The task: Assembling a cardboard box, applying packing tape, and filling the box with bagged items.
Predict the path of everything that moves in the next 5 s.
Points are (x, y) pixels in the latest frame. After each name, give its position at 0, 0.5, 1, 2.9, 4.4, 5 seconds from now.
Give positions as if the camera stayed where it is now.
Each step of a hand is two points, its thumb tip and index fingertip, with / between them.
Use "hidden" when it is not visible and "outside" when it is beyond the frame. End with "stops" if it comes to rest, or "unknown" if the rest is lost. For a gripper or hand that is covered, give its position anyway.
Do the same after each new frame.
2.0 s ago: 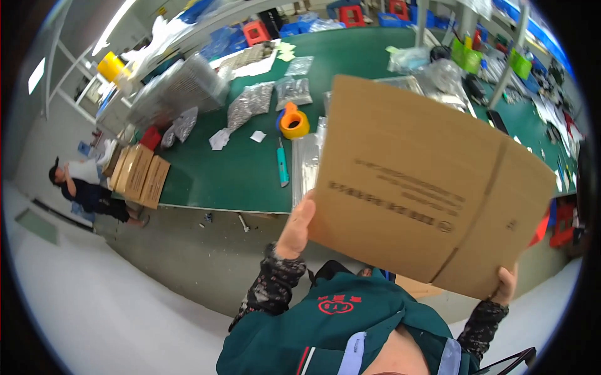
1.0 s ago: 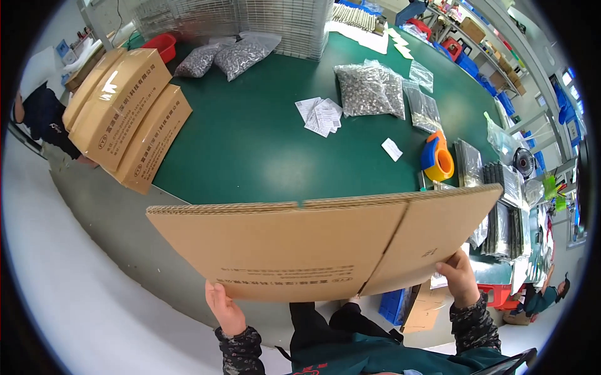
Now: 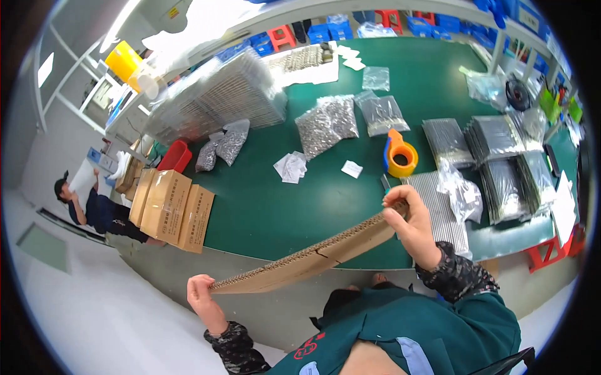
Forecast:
brown cardboard box: (315, 258) (318, 266) (307, 260) (306, 227) (318, 242) (321, 250)
left hand: (200, 280)/(208, 283) (218, 282)/(224, 288) (240, 283)/(229, 280) (322, 258)/(335, 225) (267, 236)/(254, 219) (305, 230)/(297, 204)
right hand: (384, 220)/(389, 194) (387, 238)/(404, 197) (381, 219)/(374, 172) (320, 276)/(342, 262) (342, 206)/(342, 178) (340, 225)/(339, 192)

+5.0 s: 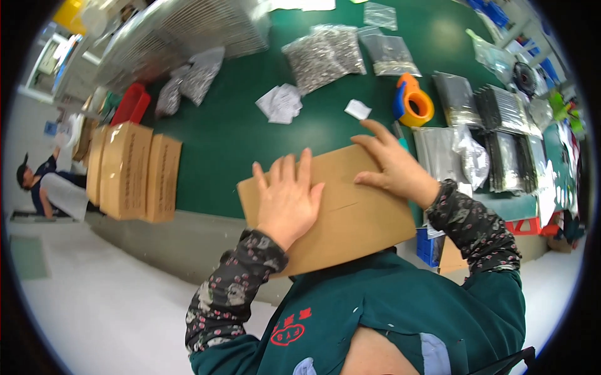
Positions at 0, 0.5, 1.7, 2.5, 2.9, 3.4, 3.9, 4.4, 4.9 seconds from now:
brown cardboard box: (331, 208) (318, 195) (327, 187) (318, 193) (318, 193) (318, 193) (318, 193) (314, 193) (319, 196)
orange and blue tape dispenser: (412, 102) (412, 102) (440, 84) (343, 186) (342, 186) (321, 187) (295, 199) (289, 200) (387, 173)
left hand: (314, 186)/(304, 152) (298, 176)/(288, 145) (311, 163)/(295, 137) (302, 174)/(312, 166) (297, 181)/(323, 190) (238, 191)/(254, 196) (240, 197)/(251, 204) (255, 194)/(251, 186) (264, 194)/(253, 191)
right hand: (359, 180)/(358, 139) (365, 138)/(369, 118) (456, 80)/(449, 67) (382, 197)/(328, 174) (383, 197)/(326, 171) (367, 206)/(306, 171) (333, 208)/(290, 182) (324, 208)/(285, 184) (417, 190)/(379, 164)

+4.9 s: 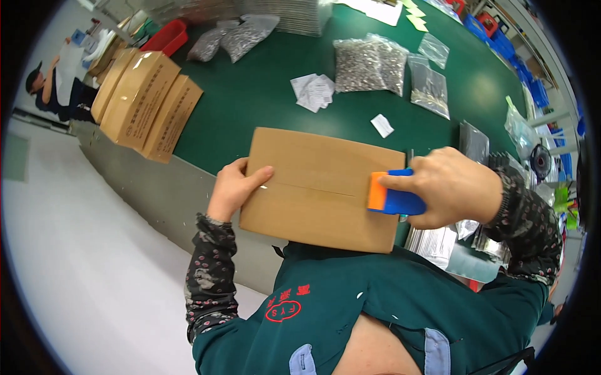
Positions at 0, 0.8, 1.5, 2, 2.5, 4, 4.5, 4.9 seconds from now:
brown cardboard box: (321, 190) (321, 178) (369, 171) (369, 171) (350, 171) (323, 176) (312, 171) (312, 171)
orange and blue tape dispenser: (396, 193) (410, 170) (430, 208) (430, 229) (418, 206) (366, 242) (349, 253) (329, 301)
left hand: (269, 170)/(257, 163) (254, 177)/(240, 166) (406, 165)/(406, 167) (348, 86)/(342, 87) (342, 99)/(336, 83) (304, 123)/(304, 125) (237, 123)/(238, 109) (302, 257)/(313, 254)
right hand: (416, 218)/(391, 182) (411, 197)/(407, 163) (417, 239)/(440, 198) (418, 257)/(440, 217) (412, 232)/(421, 196) (363, 266)/(376, 230) (347, 269)/(353, 241) (335, 311)/(340, 292)

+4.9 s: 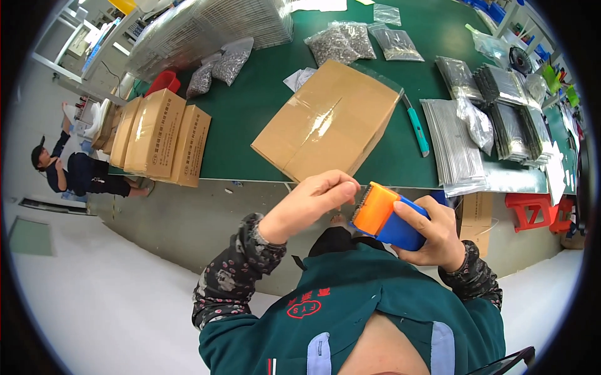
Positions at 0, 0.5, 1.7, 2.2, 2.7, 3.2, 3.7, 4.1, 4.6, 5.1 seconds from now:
brown cardboard box: (327, 124) (327, 124) (327, 124) (330, 124) (324, 129) (326, 129) (336, 129) (337, 132) (336, 128) (320, 138)
orange and blue tape dispenser: (389, 217) (367, 226) (359, 227) (355, 215) (430, 170) (462, 154) stops
left hand: (346, 184)/(355, 186) (328, 187)/(329, 193) (268, 142)/(265, 129) (271, 131)/(274, 145) (249, 137)/(259, 147) (302, 79)/(293, 77) (345, 85)/(342, 87) (344, 86)/(347, 87) (334, 63)/(330, 70) (338, 66)/(328, 53)
right hand: (400, 243)/(394, 203) (372, 256)/(368, 217) (364, 251)/(363, 209) (357, 235)/(361, 198) (416, 193)/(431, 162) (406, 144)/(413, 124) (378, 125)/(371, 117) (387, 127)/(372, 117) (373, 103)/(358, 85) (339, 81)/(326, 89)

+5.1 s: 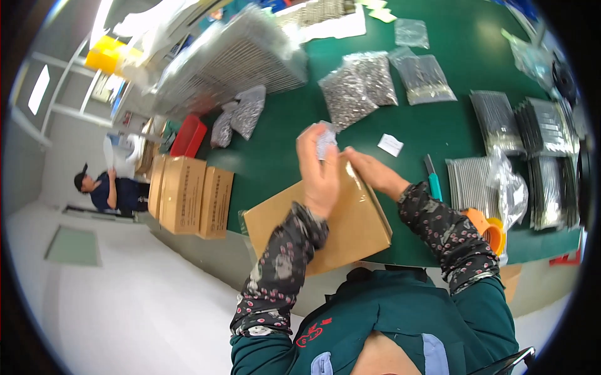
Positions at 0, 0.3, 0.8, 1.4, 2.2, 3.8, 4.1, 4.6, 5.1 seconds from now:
brown cardboard box: (324, 220) (311, 224) (314, 226) (309, 232) (306, 227) (240, 203) stops
left hand: (336, 153)/(327, 131) (307, 303)/(312, 296) (277, 277)/(292, 281) (297, 262)/(308, 280) (273, 222)/(272, 198) (265, 259)/(266, 257) (307, 260)/(309, 258) (353, 275)/(351, 269) (371, 248)/(372, 242)
right hand: (348, 152)/(338, 157) (329, 143)/(325, 133) (260, 207)/(264, 201) (270, 199)/(262, 189) (253, 172)/(260, 160) (358, 253)/(361, 244) (451, 271)/(456, 262) (500, 253)/(504, 245) (498, 260)/(503, 251)

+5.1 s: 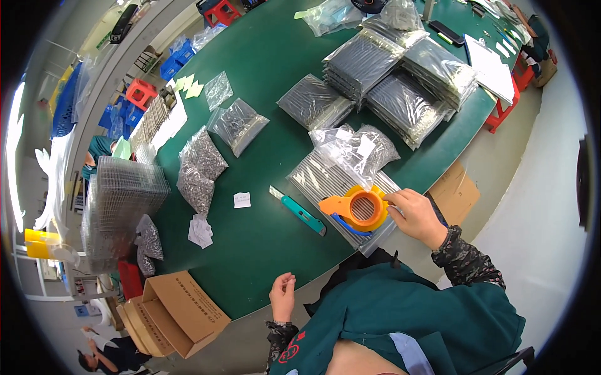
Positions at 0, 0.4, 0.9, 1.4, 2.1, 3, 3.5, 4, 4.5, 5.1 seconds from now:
left hand: (290, 281)/(288, 276) (267, 248)/(265, 245) (263, 225)/(259, 229) (264, 229)/(260, 233) (262, 228)/(259, 232) (271, 224)/(268, 227) (274, 224)/(271, 228) (274, 225)/(271, 229) (270, 227)/(265, 230) (264, 226)/(261, 229)
right hand: (390, 211)/(388, 201) (370, 195)/(371, 182) (364, 170)/(375, 169) (331, 183)/(343, 176) (213, 263)/(216, 264) (242, 205)/(221, 201) (211, 190)/(194, 193) (230, 186)/(213, 168) (233, 182)/(220, 169) (368, 242)/(374, 225)

